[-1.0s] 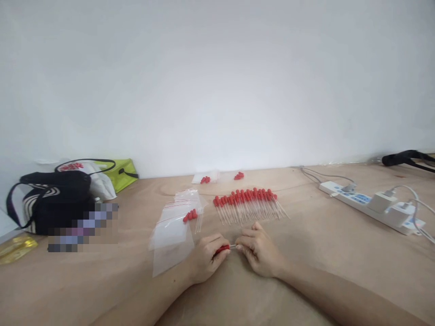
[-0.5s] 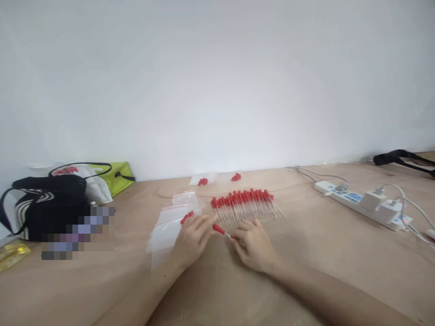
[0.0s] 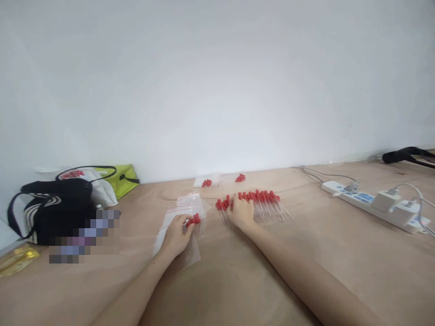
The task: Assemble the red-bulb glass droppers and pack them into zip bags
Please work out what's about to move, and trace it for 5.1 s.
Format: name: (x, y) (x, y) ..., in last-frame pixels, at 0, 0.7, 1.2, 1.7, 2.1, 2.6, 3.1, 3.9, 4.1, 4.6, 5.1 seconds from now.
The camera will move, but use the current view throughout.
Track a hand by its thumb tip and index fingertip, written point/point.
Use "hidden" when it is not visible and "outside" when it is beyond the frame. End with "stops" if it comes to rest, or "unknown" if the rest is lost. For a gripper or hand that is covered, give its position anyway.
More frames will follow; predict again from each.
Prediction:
red rubber bulb: hidden (191, 216) (198, 220) (215, 229) (227, 238) (226, 242) (229, 249) (236, 211) (231, 199) hidden hidden
glass dropper tube: hidden (209, 223) (210, 223) (241, 224) (242, 236) (241, 242) (243, 247) (241, 220) (233, 210) hidden hidden
red rubber bulb: hidden hidden hidden (198, 221) (198, 221) (198, 221) (198, 221) (198, 221) (198, 221) (198, 218) (190, 218)
left hand: (192, 224)/(194, 221) (187, 221)/(193, 211) (199, 219)/(202, 219) (215, 231)/(220, 230) (230, 239)/(232, 240) (232, 243)/(234, 246) (234, 252)/(236, 254) (197, 220)/(201, 215) (195, 220)/(199, 218) (198, 222)/(202, 218) (194, 216)/(195, 214)
right hand: (232, 207)/(232, 205) (213, 220)/(216, 214) (211, 216)/(215, 217) (245, 227)/(238, 227) (248, 239)/(242, 240) (248, 241)/(238, 244) (245, 246)/(244, 255) (238, 217)/(235, 213) (231, 209)/(231, 207) (214, 218)/(217, 214) (215, 215)/(214, 215)

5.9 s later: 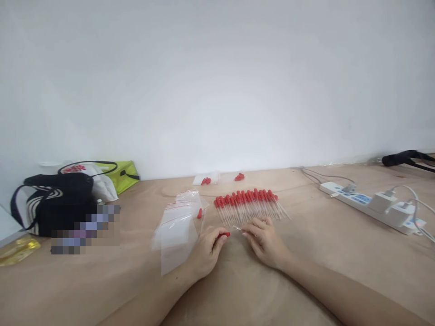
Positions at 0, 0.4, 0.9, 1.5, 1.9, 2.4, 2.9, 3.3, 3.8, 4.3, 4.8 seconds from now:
red rubber bulb: (225, 235) (224, 234) (219, 236) (225, 243) (223, 249) (223, 235) (230, 199) hidden hidden hidden hidden
glass dropper tube: (241, 230) (239, 234) (236, 237) (238, 242) (238, 247) (234, 241) (232, 210) hidden hidden hidden hidden
red rubber bulb: (200, 214) (200, 214) (200, 214) (200, 214) (200, 214) (200, 214) (200, 214) (200, 211) (194, 213) (213, 231) (222, 234)
glass dropper tube: (203, 223) (203, 223) (203, 223) (203, 223) (203, 223) (203, 223) (203, 223) (203, 223) (207, 221) (240, 229) (238, 231)
left hand: (226, 236)/(230, 239) (226, 236)/(231, 238) (228, 239)/(230, 241) (229, 245)/(231, 251) (232, 250)/(230, 256) (223, 235)/(227, 230) (197, 218)/(196, 218) (198, 218)/(203, 216) (196, 216)/(196, 218) (216, 231)/(220, 231) (224, 235)/(228, 237)
right hand: (246, 233)/(238, 233) (244, 239)/(236, 237) (242, 244)/(234, 243) (243, 241)/(234, 242) (239, 246)/(237, 254) (237, 242)/(233, 247) (230, 206)/(231, 201) (208, 215)/(209, 214) (214, 216)/(213, 211) (247, 232)/(239, 233) (245, 233)/(240, 237)

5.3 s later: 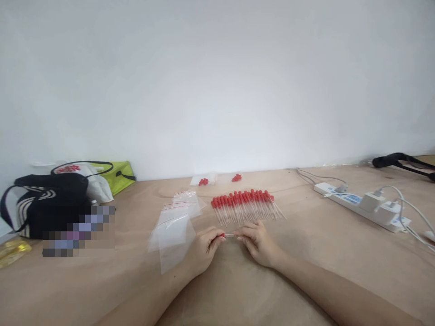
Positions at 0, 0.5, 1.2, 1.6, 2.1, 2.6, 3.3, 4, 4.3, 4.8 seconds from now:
red rubber bulb: (221, 235) (222, 244) (220, 238) (236, 210) (232, 201) hidden hidden hidden hidden hidden
glass dropper tube: (234, 235) (235, 242) (232, 241) (242, 220) (234, 212) hidden hidden hidden hidden hidden
clear zip bag: (176, 243) (176, 243) (176, 243) (176, 243) (177, 242) (194, 250) (233, 270) (231, 269) (230, 264) (234, 253)
left hand: (224, 235)/(226, 242) (227, 245)/(228, 251) (222, 239)/(225, 243) (182, 220)/(182, 222) (169, 223)/(160, 217) unknown
right hand: (240, 237)/(234, 241) (241, 241)/(238, 246) (234, 242)/(230, 249) (238, 219)/(236, 215) (229, 206)/(232, 203) (255, 231)/(253, 233) (256, 239)/(258, 244) (259, 280)/(253, 261) (266, 301)/(245, 271) (270, 291)/(244, 257)

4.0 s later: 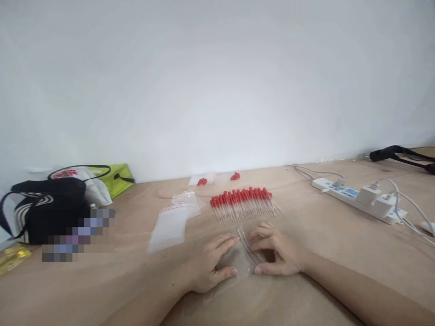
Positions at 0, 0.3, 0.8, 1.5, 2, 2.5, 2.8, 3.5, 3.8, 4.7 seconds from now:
clear zip bag: (228, 267) (227, 264) (231, 252) (237, 246) stops
red-bulb glass dropper: hidden hidden hidden hidden hidden (253, 197) (266, 208) (244, 236) (236, 249) (238, 245)
left hand: (235, 274)/(239, 240) (235, 274)/(240, 238) (216, 259)/(225, 236) (220, 253)/(231, 240) (228, 259)/(234, 239) (224, 260)/(230, 241) (222, 262)/(228, 240) unknown
right hand: (258, 277)/(252, 259) (265, 297)/(244, 268) (269, 288)/(243, 255) (264, 271)/(255, 262) (252, 204)/(254, 204) (246, 199)/(244, 195) (262, 197)/(264, 185) (253, 236)/(256, 233) (248, 245)/(248, 247) (257, 193)/(259, 185)

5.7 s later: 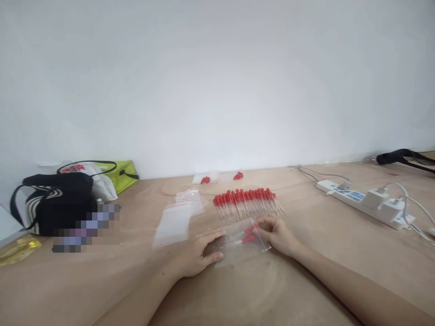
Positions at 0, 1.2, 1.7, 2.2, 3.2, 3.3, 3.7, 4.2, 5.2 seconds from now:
red-bulb glass dropper: hidden (252, 189) (282, 210) (255, 225) (240, 237) stops
red-bulb glass dropper: hidden hidden hidden hidden hidden hidden (245, 194) (276, 215) (241, 232)
left hand: (222, 256)/(225, 233) (223, 256)/(230, 241) (222, 254)/(229, 239) (221, 254)/(226, 232) (222, 255)/(231, 243) (222, 255)/(231, 243) (222, 256)/(232, 243) (223, 254)/(231, 238) (222, 255)/(228, 233)
right hand: (255, 229)/(254, 228) (250, 187)/(248, 187) (280, 205)/(286, 200) (260, 224)/(264, 221) (243, 194)/(243, 192) (238, 191)/(239, 189) (247, 182)/(247, 184) (284, 204)/(285, 207) (253, 227)/(249, 231)

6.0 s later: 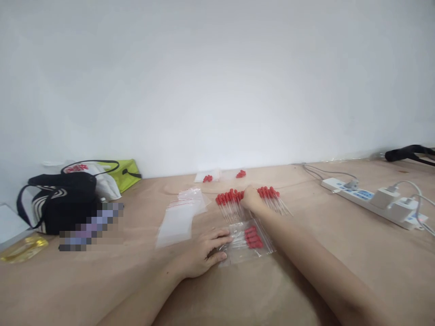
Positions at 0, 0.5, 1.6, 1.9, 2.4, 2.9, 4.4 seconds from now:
red-bulb glass dropper: (245, 201) (277, 207) (258, 227) (248, 231) (243, 230) (242, 230) hidden
left hand: (225, 256)/(235, 241) (225, 255)/(235, 238) (225, 255)/(235, 237) (226, 255)/(237, 239) (227, 255)/(237, 239) (227, 256)/(237, 239) (185, 217)/(177, 211)
right hand: (245, 202)/(244, 193) (275, 204)/(281, 192) (261, 228)/(265, 224) (259, 232)/(261, 233) (257, 228)/(255, 230) (257, 225)/(258, 230) unknown

